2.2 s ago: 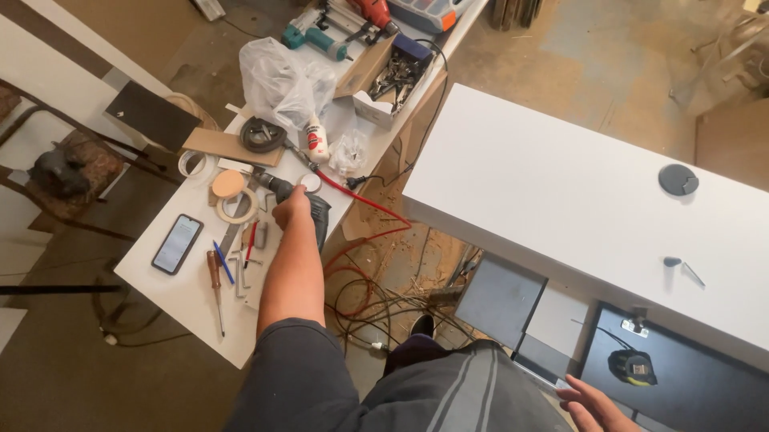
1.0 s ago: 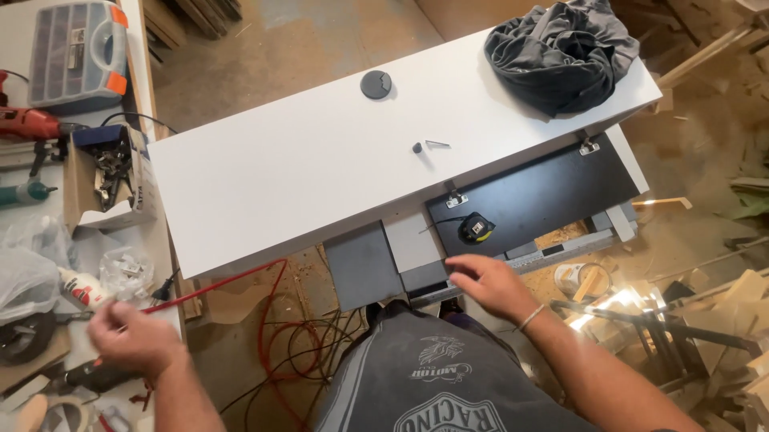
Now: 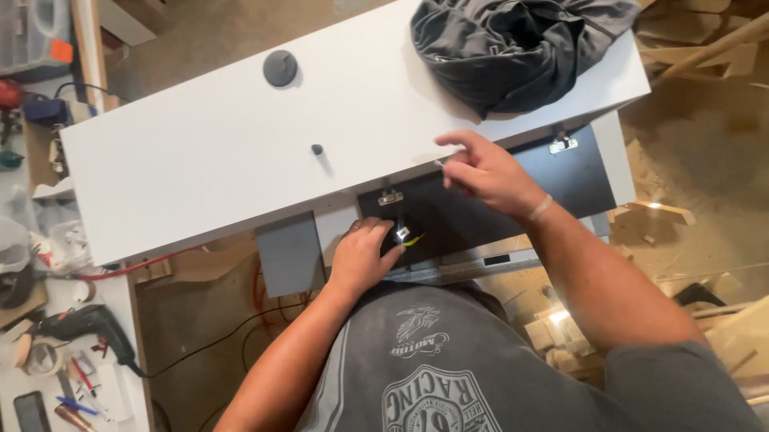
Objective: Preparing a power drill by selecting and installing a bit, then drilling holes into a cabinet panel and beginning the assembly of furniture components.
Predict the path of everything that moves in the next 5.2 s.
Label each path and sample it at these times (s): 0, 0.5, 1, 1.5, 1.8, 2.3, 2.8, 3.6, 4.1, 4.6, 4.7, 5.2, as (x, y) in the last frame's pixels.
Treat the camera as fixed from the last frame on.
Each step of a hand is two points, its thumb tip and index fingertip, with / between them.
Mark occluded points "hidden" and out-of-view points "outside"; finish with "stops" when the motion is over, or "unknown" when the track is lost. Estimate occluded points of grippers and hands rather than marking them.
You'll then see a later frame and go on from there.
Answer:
black and yellow tape measure: (402, 236) (403, 241) (333, 247) (327, 245) stops
black hinged cabinet door: (493, 206) (494, 201) (488, 204) (502, 198) (503, 182) (493, 160) (492, 158) (488, 193) (488, 191) (495, 187) (497, 184) (500, 164)
long silver screw: (440, 164) (492, 263) (496, 257) (507, 245) (506, 236) (503, 222) (501, 207) (502, 192) (498, 200) (503, 197) (504, 196) (497, 185)
left hand: (400, 252)/(392, 226) (412, 250)/(400, 215) (345, 257)/(328, 230) (390, 268)/(397, 244) (374, 234)/(378, 216) (373, 218)/(372, 205) (373, 219)/(373, 207) (390, 247)/(390, 238) (392, 247)/(392, 239) (386, 243)/(387, 235) (388, 239)/(390, 229) (422, 205)/(416, 194)
right hand: (451, 171)/(441, 148) (508, 241)/(498, 247) (509, 235)/(500, 244) (526, 226)/(513, 236) (492, 213)/(478, 222) (480, 205)/(488, 184) (488, 210)/(499, 196) (501, 178)/(497, 175) (490, 194)/(488, 193) (515, 220)/(501, 197) (513, 213)/(507, 190) (509, 190)/(498, 188)

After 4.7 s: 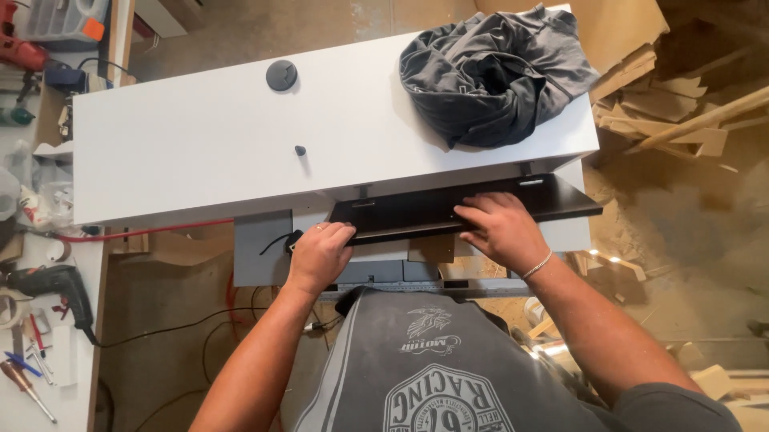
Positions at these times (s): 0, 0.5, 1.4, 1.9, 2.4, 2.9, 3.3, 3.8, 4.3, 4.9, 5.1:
black hinged cabinet door: (457, 209) (467, 193) (468, 193) (472, 193) (470, 193) (470, 193) (471, 193) (471, 193) (469, 193) (473, 203) (474, 203)
left hand: (349, 243)/(351, 234) (384, 215)/(380, 205) (421, 204)/(416, 196) (446, 192)/(446, 195) (446, 192)/(446, 194) (453, 193)/(450, 193) (455, 194)/(450, 194) (455, 194)/(451, 195) (450, 189)/(448, 194) (456, 209)/(457, 205) (456, 208)/(457, 208)
right hand: (461, 235)/(459, 213) (464, 215)/(455, 211) (454, 208)/(448, 210) (453, 207)/(448, 210) (458, 206)/(447, 211) (466, 214)/(459, 212) (471, 224)/(459, 217) (457, 208)/(450, 212) (452, 209)/(449, 211) (453, 227)/(452, 229) (452, 226)/(450, 227)

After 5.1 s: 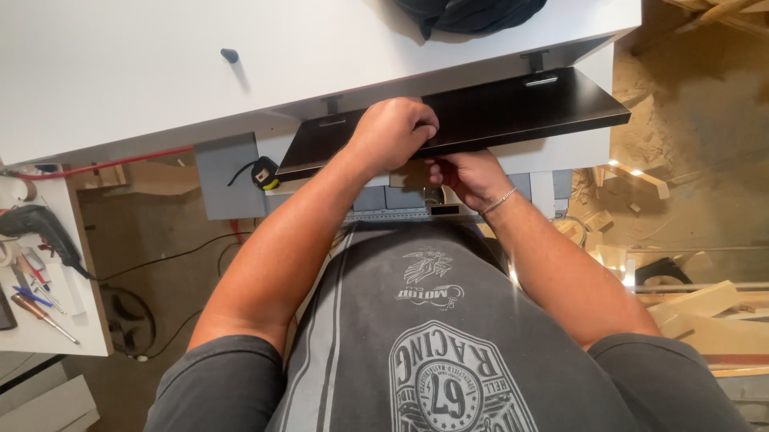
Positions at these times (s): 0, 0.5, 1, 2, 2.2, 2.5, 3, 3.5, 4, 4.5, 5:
black hinged cabinet door: (457, 120) (455, 120) (455, 121) (450, 108) (448, 107) (450, 107) (448, 107) (452, 105) (446, 140) (442, 143) (426, 144)
long silver screw: (430, 130) (430, 132) (433, 119) (419, 137) (419, 138) (420, 135) (421, 136) (423, 136) (472, 150) (452, 152) (423, 176)
left hand: (432, 128)/(434, 127) (429, 120)/(428, 117) (423, 98)/(427, 99) (411, 119)/(416, 117) (412, 119)/(416, 117) (411, 119)/(417, 116) (410, 117)/(416, 112) (375, 142)/(383, 121) (393, 190)/(403, 177) (392, 201)/(406, 171) (414, 187)/(414, 165)
right hand: (431, 150)/(430, 150) (427, 160)/(425, 163) (430, 163)/(425, 171) (432, 138)/(420, 137) (427, 138)/(416, 138) (424, 137)/(413, 141) (425, 137)/(418, 143) (428, 149)/(422, 152) (474, 167)/(468, 166) (462, 169)/(459, 167) (441, 173)/(431, 175)

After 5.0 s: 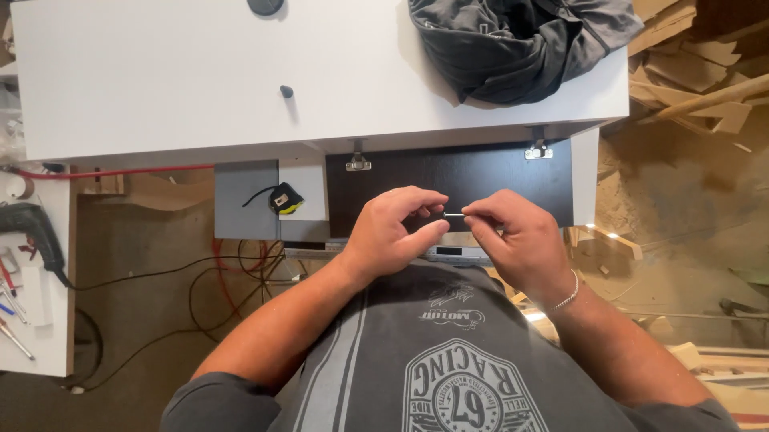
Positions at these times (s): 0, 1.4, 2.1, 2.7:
long silver screw: (454, 215) (427, 285) outside outside
left hand: (446, 224)/(445, 205) (416, 284)/(417, 295) outside outside
right hand: (471, 214)/(463, 215) (440, 283)/(436, 280) outside outside

